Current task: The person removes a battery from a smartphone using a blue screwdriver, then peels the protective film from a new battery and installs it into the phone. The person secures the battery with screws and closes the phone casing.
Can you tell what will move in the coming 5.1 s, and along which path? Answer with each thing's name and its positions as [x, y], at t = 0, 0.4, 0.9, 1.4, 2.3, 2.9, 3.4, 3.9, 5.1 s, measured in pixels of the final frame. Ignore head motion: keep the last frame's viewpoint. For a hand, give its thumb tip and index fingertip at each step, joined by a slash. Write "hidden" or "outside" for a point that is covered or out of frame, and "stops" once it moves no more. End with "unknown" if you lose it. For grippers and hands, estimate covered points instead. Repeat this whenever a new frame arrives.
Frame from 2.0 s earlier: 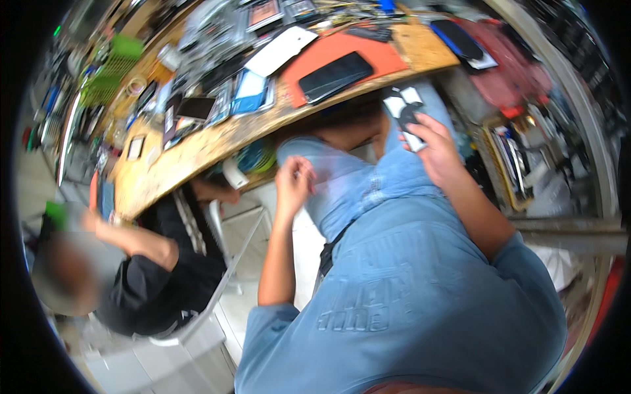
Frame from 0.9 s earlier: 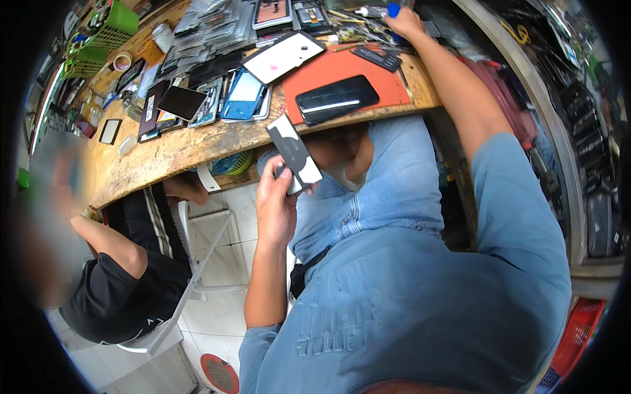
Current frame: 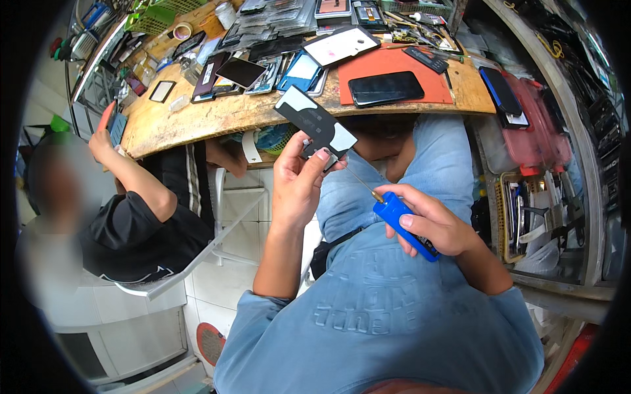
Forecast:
black L-shaped phone battery: [317, 123] [322, 123] [319, 127] [335, 100] [352, 89] [352, 89] [352, 89] [345, 81] [357, 113]
blue electric screwdriver tool: [404, 225] [406, 219] [405, 218] [402, 226] [436, 217] [465, 209] [465, 179] [449, 160] [432, 223]
left hand: [323, 151]/[324, 127] [332, 158]/[329, 133] [335, 161]/[330, 136] [329, 122]/[320, 99] [363, 189]/[359, 183] [307, 202]/[288, 203] [339, 112]/[324, 109] [338, 110]/[326, 88] [343, 144]/[341, 131]
right hand: [399, 218]/[378, 192] [399, 217]/[379, 191] [394, 232]/[379, 198] [393, 249]/[378, 207] [419, 228]/[404, 190] [463, 238]/[445, 185] [447, 196]/[449, 165] [406, 158]/[413, 141] [405, 216]/[385, 184]

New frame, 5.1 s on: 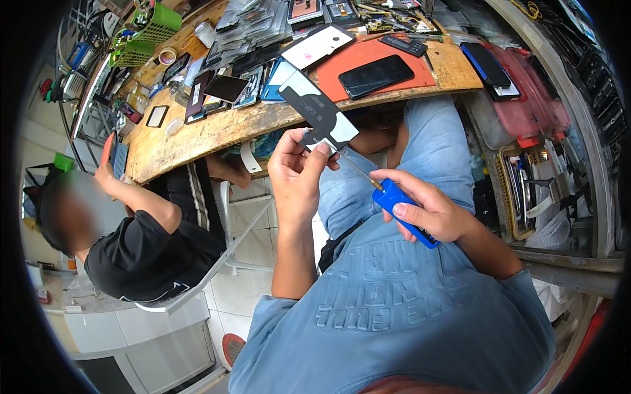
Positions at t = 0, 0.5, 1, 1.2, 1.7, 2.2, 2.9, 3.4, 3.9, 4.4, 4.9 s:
blue electric screwdriver tool: [403, 212] [407, 216] [407, 217] [408, 217] [413, 211] [414, 213] [416, 214] [426, 214] [414, 211] [415, 212] [437, 210]
left hand: [323, 143]/[320, 131] [322, 149]/[319, 138] [322, 149]/[320, 136] [322, 149]/[319, 135] [322, 146]/[319, 131] [324, 147]/[320, 130] [326, 147]/[318, 128] [323, 141]/[319, 122] [324, 137]/[317, 117] [324, 138]/[315, 117] [330, 142]/[323, 125]
right hand: [394, 206]/[372, 177] [400, 211]/[373, 183] [400, 216]/[375, 182] [404, 218]/[379, 183] [407, 215]/[386, 176] [407, 215]/[386, 179] [409, 215]/[386, 180] [425, 225]/[399, 175] [406, 211]/[384, 175] [408, 210]/[385, 179] [429, 222]/[411, 168]

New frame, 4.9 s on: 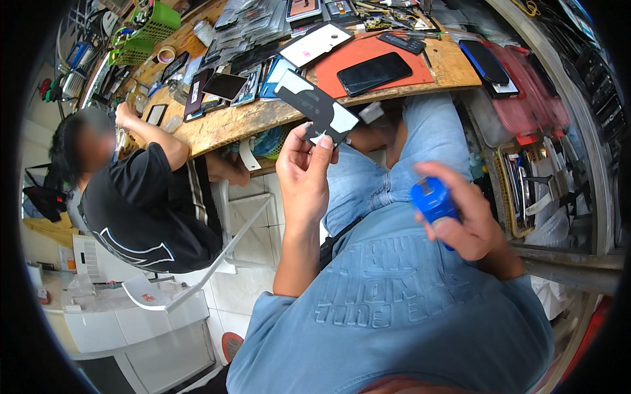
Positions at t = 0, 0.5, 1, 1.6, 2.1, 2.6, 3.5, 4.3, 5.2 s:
black L-shaped phone battery: [317, 107] [329, 114] [333, 117] [370, 122] [375, 161] [357, 160] [355, 161] [360, 165] [360, 165]
blue electric screwdriver tool: [435, 206] [411, 201] [415, 202] [414, 154] [397, 151] [412, 195] [424, 206] [422, 197] [421, 199]
left hand: [328, 138]/[321, 121] [331, 155]/[326, 140] [332, 157]/[327, 144] [371, 155]/[344, 116] [364, 171]/[374, 146] [341, 145]/[336, 135] [335, 146]/[333, 138] [341, 152]/[339, 143] [340, 151]/[336, 142]
right hand: [427, 218]/[409, 164] [405, 211]/[388, 173] [409, 212]/[397, 159] [384, 160]/[410, 120] [385, 168]/[385, 127] [403, 194]/[388, 164] [417, 206]/[401, 176] stops

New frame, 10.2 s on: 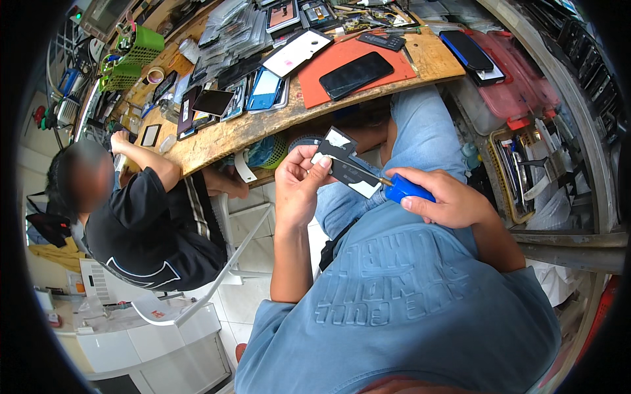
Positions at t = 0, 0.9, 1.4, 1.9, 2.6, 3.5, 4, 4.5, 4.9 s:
black L-shaped phone battery: [345, 164] [315, 128] [308, 95] [307, 97] [307, 97] [307, 97] [311, 108] [297, 63] [305, 97]
blue electric screwdriver tool: [410, 193] [427, 186] [420, 182] [418, 187] [424, 101] [397, 14] [390, 4] stops
blue protective film: hidden hidden hidden hidden hidden hidden hidden [295, 60] [303, 94]
left hand: [326, 158]/[323, 149] [296, 123]/[283, 109] [301, 84]/[286, 69] [334, 129]/[334, 126] [269, 279]/[246, 281] [236, 197]/[237, 200] [234, 191]/[234, 192] [243, 187]/[243, 185] [317, 107]/[318, 104]
right hand: [402, 204]/[390, 176] [419, 190]/[402, 161] [412, 191]/[398, 161] [411, 201]/[395, 168] [424, 115]/[385, 86] outside [328, 124]/[317, 117] [297, 49]/[290, 36] [284, 74]/[278, 71]

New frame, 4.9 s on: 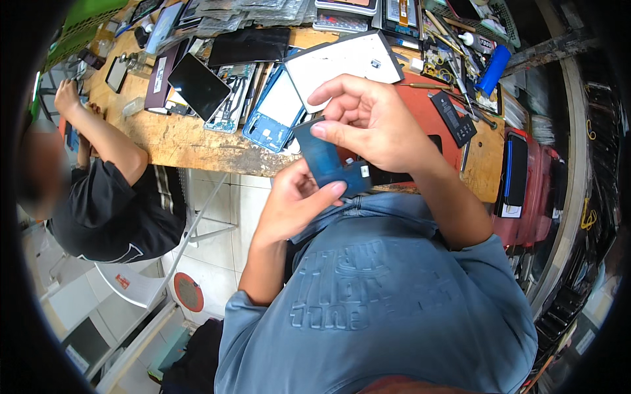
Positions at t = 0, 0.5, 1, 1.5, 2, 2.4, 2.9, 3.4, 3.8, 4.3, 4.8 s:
black L-shaped phone battery: [329, 163] [321, 135] [305, 123] [368, 149] [366, 152] [358, 144] [372, 133] [394, 117] [373, 106] [383, 105] [345, 125]
blue protective film: [329, 163] [323, 134] [308, 122] [370, 149] [368, 152] [360, 144] [374, 133] [123, 186] hidden hidden hidden
left hand: [338, 182]/[339, 163] [357, 160]/[345, 130] [343, 146]/[317, 110] [377, 168]/[378, 154] [380, 163]/[376, 154] [373, 153]/[372, 145] [382, 155]/[397, 140] [129, 189]/[137, 179] [196, 144]/[194, 146] [242, 179]/[239, 171] [363, 139]/[357, 121]
right hand: [317, 135]/[309, 110] [369, 156]/[368, 157] [383, 159]/[387, 158] [394, 159]/[392, 153] [388, 160]/[386, 157] [485, 87]/[477, 81] [399, 156]/[390, 154] [423, 135]/[410, 130] [402, 124]/[393, 120] [408, 130]/[396, 121] [389, 143]/[386, 119]

